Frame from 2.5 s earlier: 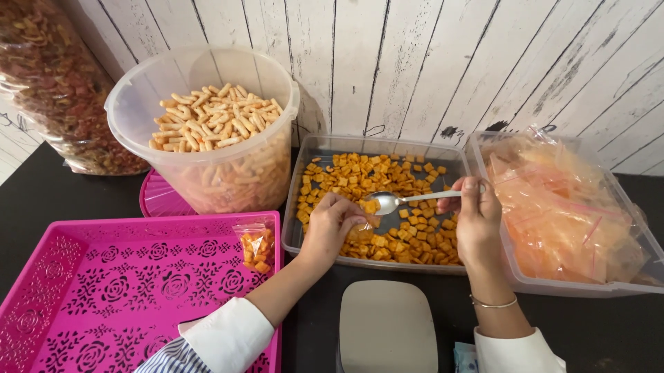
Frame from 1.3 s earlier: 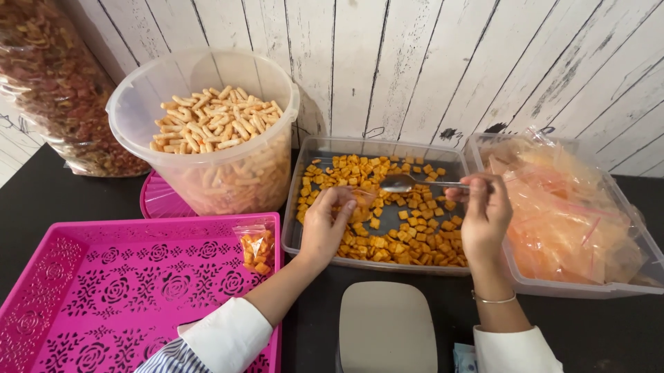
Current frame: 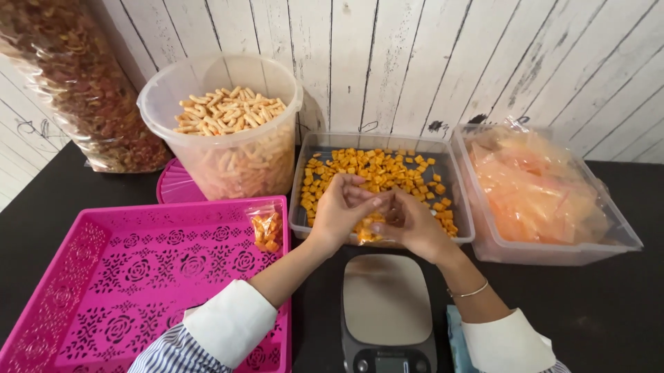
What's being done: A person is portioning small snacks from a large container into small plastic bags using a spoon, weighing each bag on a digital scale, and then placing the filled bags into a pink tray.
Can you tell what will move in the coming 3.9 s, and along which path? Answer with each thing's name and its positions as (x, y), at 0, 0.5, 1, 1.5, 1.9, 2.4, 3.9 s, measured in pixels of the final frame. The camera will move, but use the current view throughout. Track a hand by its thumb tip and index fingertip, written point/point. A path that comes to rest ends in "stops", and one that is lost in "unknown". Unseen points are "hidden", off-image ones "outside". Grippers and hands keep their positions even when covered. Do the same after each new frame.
small clear zip bag of snacks: (373, 220) (388, 265) (389, 309) (388, 315) (388, 315) (387, 321) (267, 253)
left hand: (382, 201)/(362, 182) (389, 250)/(371, 219) (353, 270)/(348, 265) (338, 290)/(332, 285) (336, 294)/(331, 289) (383, 303)/(376, 272) (252, 234)/(259, 237)
right hand: (371, 229)/(378, 206) (384, 251)/(383, 241) (400, 286)/(398, 278) (439, 260)/(443, 258) (430, 265)/(434, 263) (391, 289)/(398, 282) (406, 225)/(409, 225)

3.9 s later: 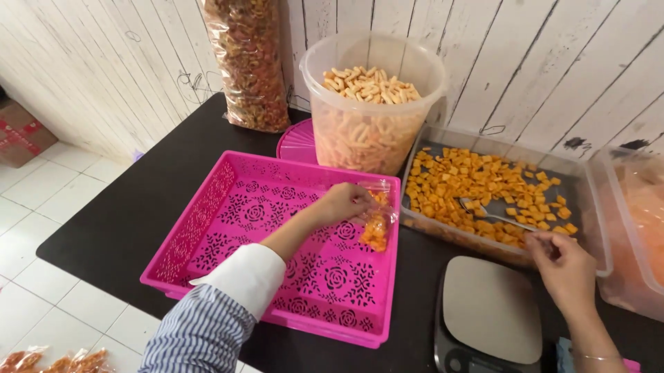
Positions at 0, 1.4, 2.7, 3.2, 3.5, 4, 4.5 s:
small clear zip bag of snacks: hidden outside (509, 175) (495, 188) (503, 179) (511, 186) (509, 193)
left hand: (368, 206)/(372, 210) (513, 226)/(490, 238) (487, 186)/(486, 189) (500, 196)/(486, 199) (503, 191)/(491, 196) (504, 200)/(493, 202) (508, 208)/(494, 180)
right hand: (529, 239)/(531, 241) outside (501, 192)/(499, 182) (496, 204)/(490, 193) (513, 195)/(513, 188) (513, 197)/(516, 194) (527, 195)/(522, 192)

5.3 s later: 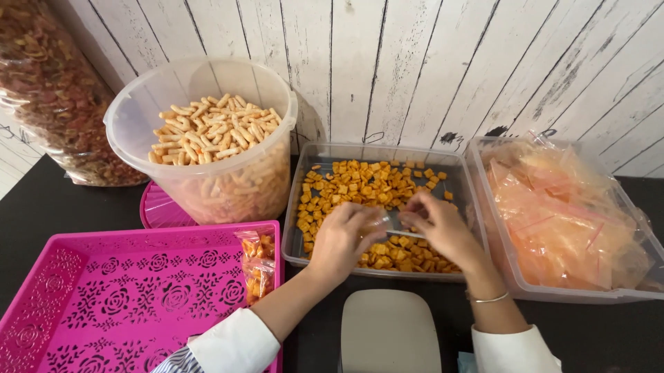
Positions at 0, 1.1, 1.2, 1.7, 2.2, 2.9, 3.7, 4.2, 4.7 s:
metal spoon: (403, 233) (411, 225) (415, 223) (430, 197) (403, 207) (409, 206) (438, 192) (388, 207) (418, 208)
small clear zip bag of snacks: (380, 221) (357, 208) (358, 208) (362, 215) (366, 221) (355, 205) (361, 217) (361, 216) (353, 208)
left hand: (384, 235)/(378, 213) (368, 214)/(355, 196) (369, 216)/(355, 198) (376, 227)/(359, 209) (377, 232)/(362, 212) (369, 213)/(350, 199) (381, 227)/(362, 205) (374, 220)/(357, 197) (347, 206)/(349, 183)
right hand: (400, 219)/(405, 217) (424, 204)/(420, 206) (432, 200)/(428, 203) (478, 179)/(479, 177) (428, 191)/(428, 190) (444, 188)/(440, 190) (488, 176)/(488, 175) (414, 206)/(410, 201) (456, 188)/(455, 186)

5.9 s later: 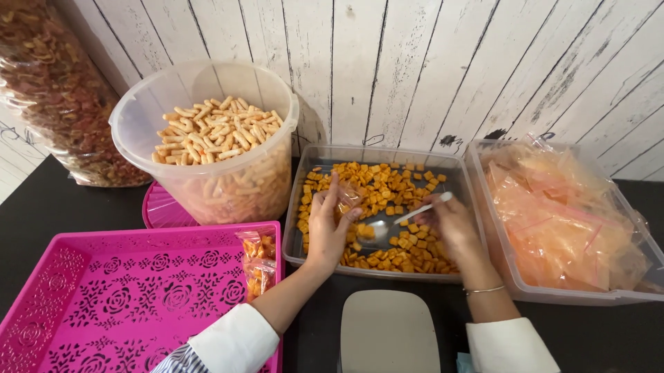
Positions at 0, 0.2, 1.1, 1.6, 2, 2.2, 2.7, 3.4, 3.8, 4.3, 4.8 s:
metal spoon: (403, 218) (428, 194) (409, 217) (400, 231) stops
small clear zip bag of snacks: (349, 200) (358, 206) (359, 210) (380, 228) (392, 293) (394, 327) (387, 330) (384, 328) (387, 343) (323, 326) (229, 325)
left hand: (355, 210)/(331, 173) (368, 219)/(342, 178) (346, 198)/(360, 197) (379, 211)/(386, 201) (381, 281)/(380, 271) (372, 316)/(373, 305) (350, 304)/(352, 290) (345, 305)/(345, 295) (373, 346)/(369, 332) (304, 328)/(307, 314) (201, 326)/(216, 322)
right hand: (440, 196)/(426, 199) (472, 182)/(461, 181) (438, 203)/(443, 199) (392, 224)/(386, 201) (389, 289)/(388, 272) (393, 325)/(396, 313) (409, 331)/(415, 307) (399, 321)/(404, 309) (377, 342)/(379, 322) (397, 295)/(400, 281) (406, 265)/(411, 267)

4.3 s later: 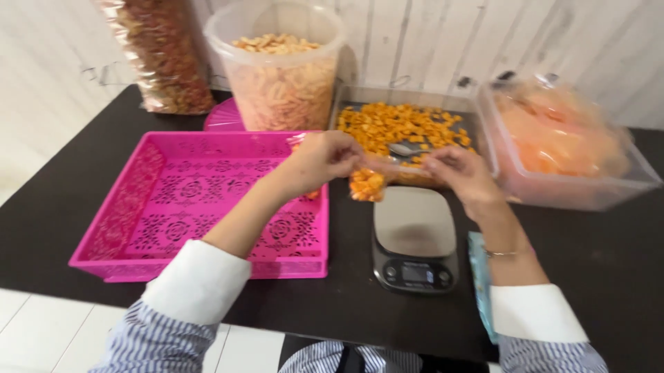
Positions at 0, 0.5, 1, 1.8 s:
small clear zip bag of snacks: (368, 180) (290, 193) (306, 193) (306, 193)
left hand: (359, 165)/(361, 157) (275, 178)/(285, 180) (315, 139)/(314, 140) (418, 158)/(399, 167)
right hand: (425, 163)/(427, 157) (429, 163)/(432, 168) (429, 164)/(430, 166) (550, 139)/(551, 132)

